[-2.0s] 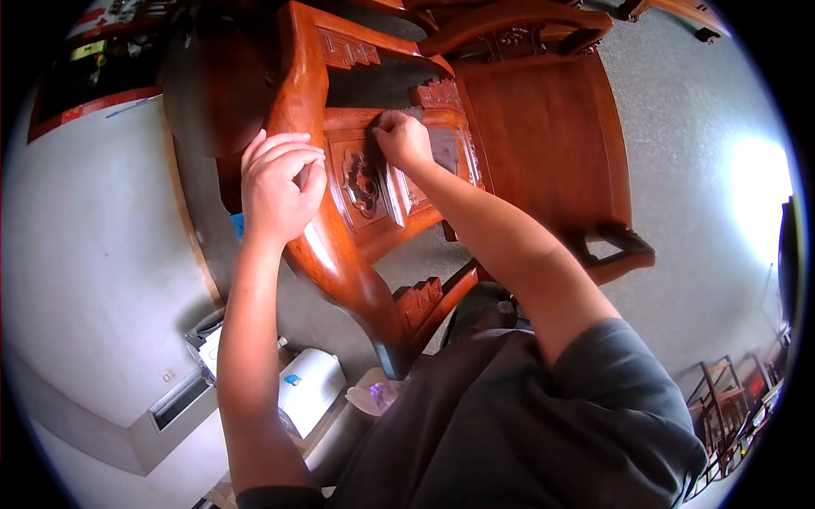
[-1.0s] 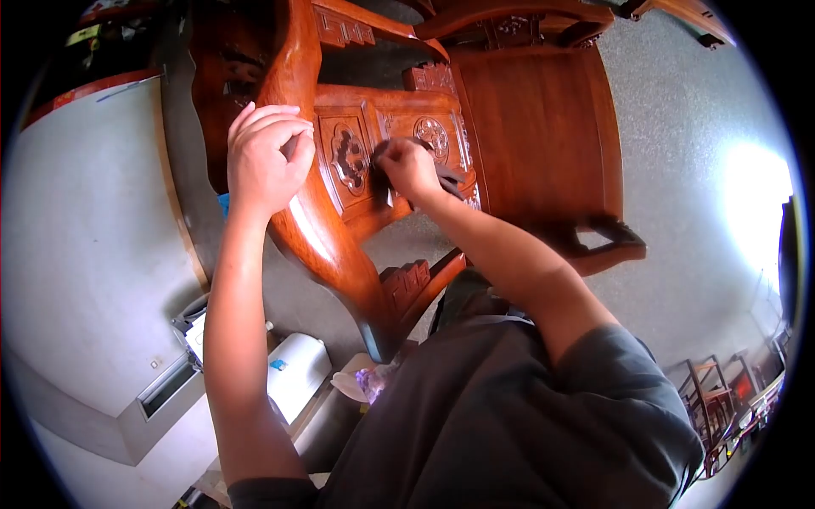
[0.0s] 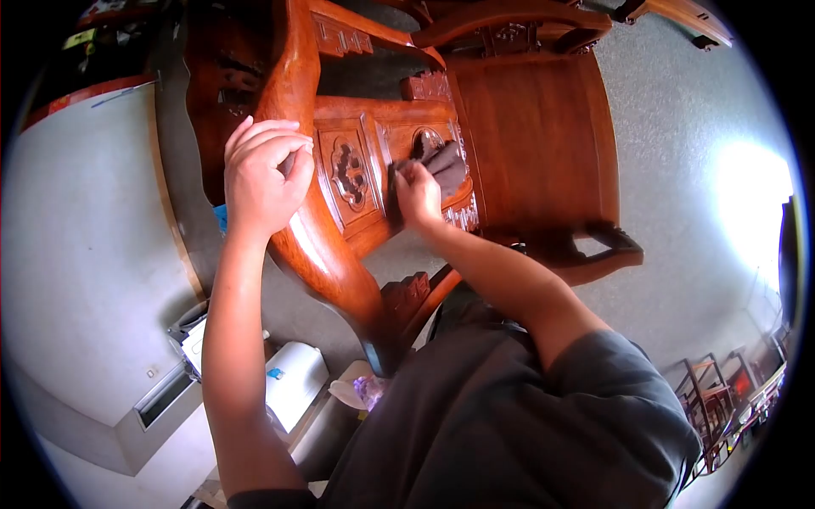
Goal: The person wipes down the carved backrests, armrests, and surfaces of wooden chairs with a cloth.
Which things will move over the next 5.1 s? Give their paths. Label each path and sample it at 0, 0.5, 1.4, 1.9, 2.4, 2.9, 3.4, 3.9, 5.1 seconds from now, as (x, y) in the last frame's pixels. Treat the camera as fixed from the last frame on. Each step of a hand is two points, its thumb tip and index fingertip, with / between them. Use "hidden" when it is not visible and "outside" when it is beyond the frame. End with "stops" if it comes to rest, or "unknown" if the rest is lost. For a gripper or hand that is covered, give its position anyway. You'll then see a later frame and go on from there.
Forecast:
dark brown cloth: (437, 163) (442, 156) (429, 149) (436, 152) (439, 145) (444, 157) (434, 152) (427, 156) (439, 188)
right hand: (397, 173)/(403, 177) (389, 137)/(397, 139) (395, 170)/(403, 173) (393, 156)/(401, 159) (386, 126)/(392, 132) (389, 139)/(395, 142) (395, 161)/(404, 163) (399, 178)/(407, 182) (411, 207)/(416, 209)

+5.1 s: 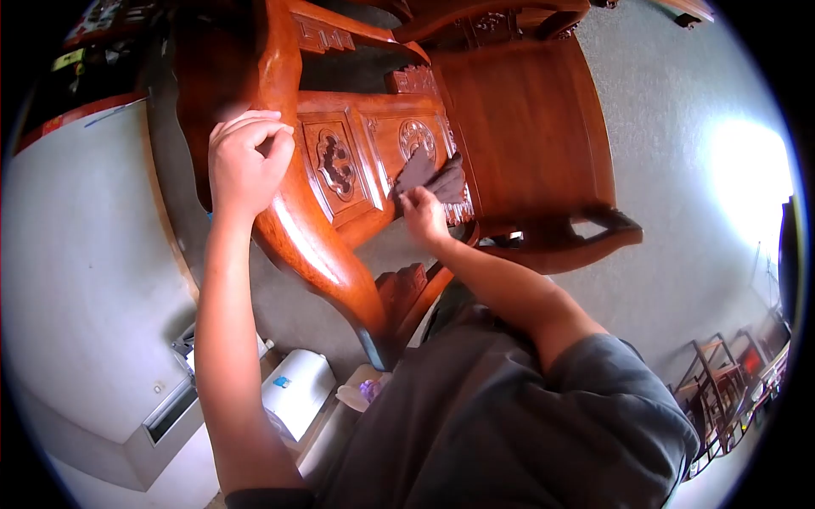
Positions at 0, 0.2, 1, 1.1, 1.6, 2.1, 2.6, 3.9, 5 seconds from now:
dark brown cloth: (429, 177) (447, 171) (438, 153) (449, 157) (445, 153) (446, 153) (447, 155) (428, 137) (429, 162)
right hand: (402, 198)/(408, 200) (425, 181)/(430, 184) (413, 164)/(418, 165) (408, 153)/(415, 155) (404, 150)/(416, 156) (401, 139)/(412, 145) (400, 130)/(412, 137) (403, 158)/(413, 163) (393, 185)/(413, 165)

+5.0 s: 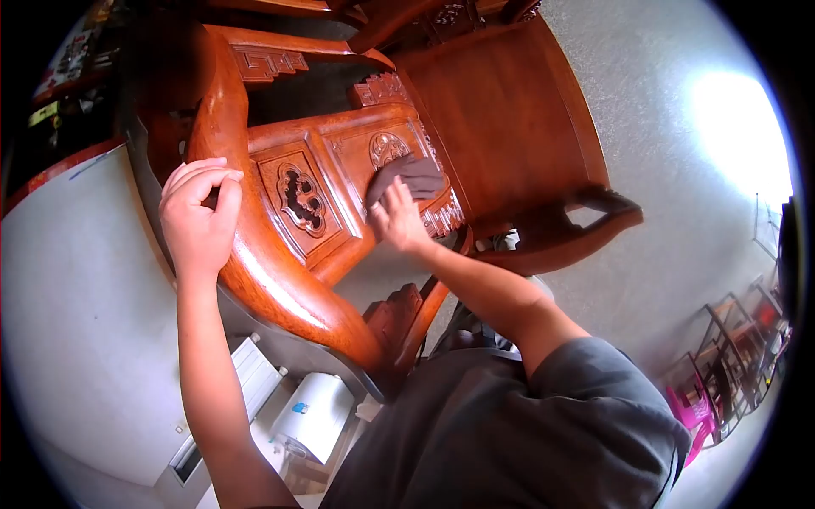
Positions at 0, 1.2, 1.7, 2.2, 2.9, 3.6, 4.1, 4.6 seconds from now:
dark brown cloth: (405, 176) (326, 190) (272, 212) (275, 238) (279, 69) (287, 59) (272, 62) (255, 56)
left hand: (226, 179)/(230, 176) (228, 173)/(225, 166) (177, 181)/(204, 152) (142, 201)/(156, 155) (197, 162)/(196, 131) stops
right hand: (370, 206)/(390, 180) (323, 256)/(315, 223) (272, 255)/(266, 222) (281, 311)/(254, 268) (258, 105)/(262, 86) (278, 101)/(262, 86) (286, 92)/(273, 86) (255, 54)/(262, 51)

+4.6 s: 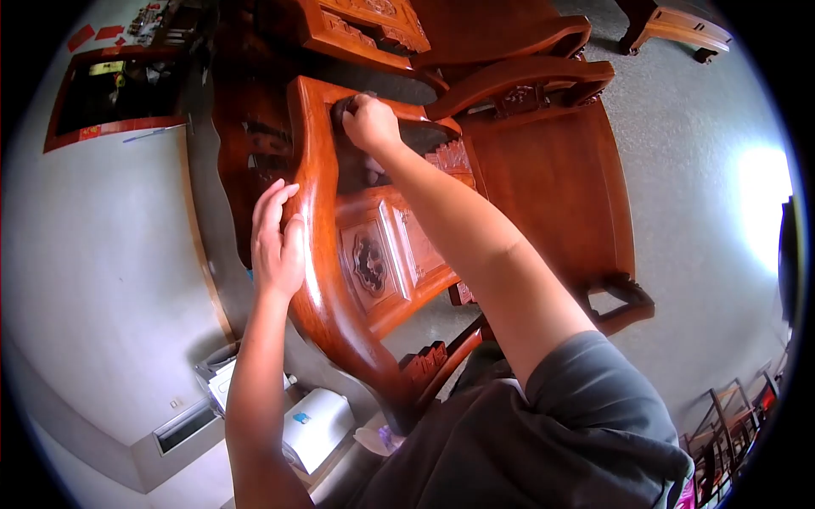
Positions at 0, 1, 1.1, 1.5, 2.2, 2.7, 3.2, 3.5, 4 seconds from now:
dark brown cloth: (345, 117) (350, 132) (361, 125) (358, 134) (348, 126) (386, 127) (387, 142) (386, 147) (355, 132)
right hand: (346, 116)/(351, 112) (349, 131)/(358, 134) (354, 128)/(364, 133) (355, 135)/(363, 136) (342, 130)/(352, 126) (392, 124)/(389, 122) (385, 124)/(373, 128) (377, 151)/(373, 146) (348, 146)/(348, 141)

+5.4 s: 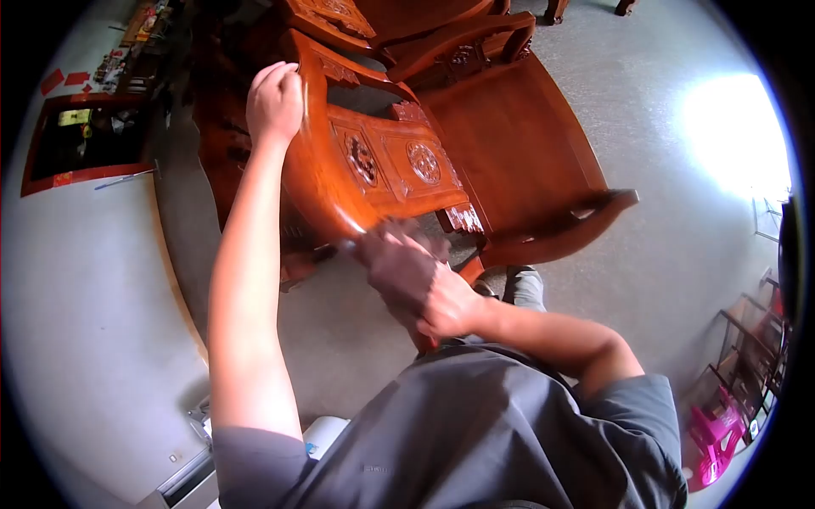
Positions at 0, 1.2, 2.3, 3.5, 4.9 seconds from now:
dark brown cloth: (401, 261) (467, 258) (443, 212) (455, 184) (412, 183)
left hand: (290, 73)/(294, 64) (333, 112)/(337, 108) (330, 115)/(334, 111) (332, 120)/(336, 113) (321, 126)/(333, 121)
right hand: (401, 302)/(376, 268) (458, 273)/(457, 283) (439, 217)/(446, 204) (450, 195)/(451, 192) (413, 204)/(411, 192)

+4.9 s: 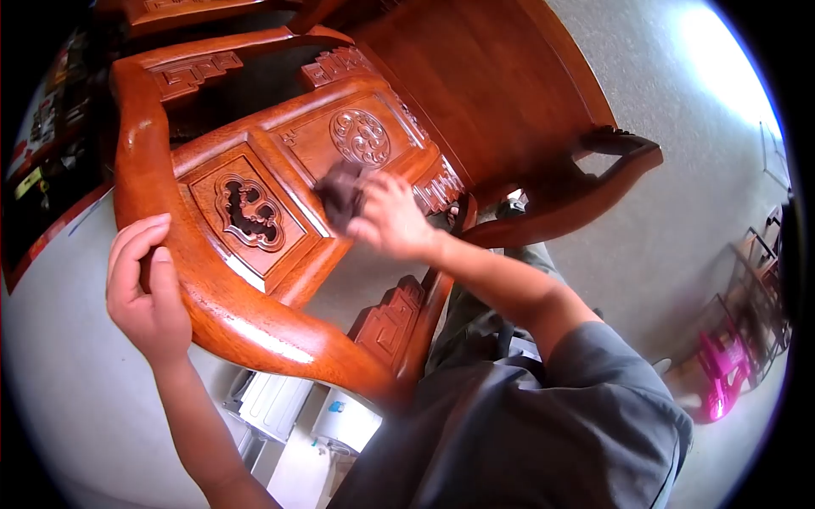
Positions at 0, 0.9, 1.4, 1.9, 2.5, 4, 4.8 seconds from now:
dark brown cloth: (341, 193) (348, 108) (338, 111) (358, 122) (364, 111) (393, 150) (341, 123)
right hand: (347, 230)/(345, 203) (332, 125)/(344, 117) (315, 131)/(331, 116) (337, 143)/(356, 123) (346, 121)/(363, 117) (399, 163)/(400, 162) (335, 145)/(344, 134)

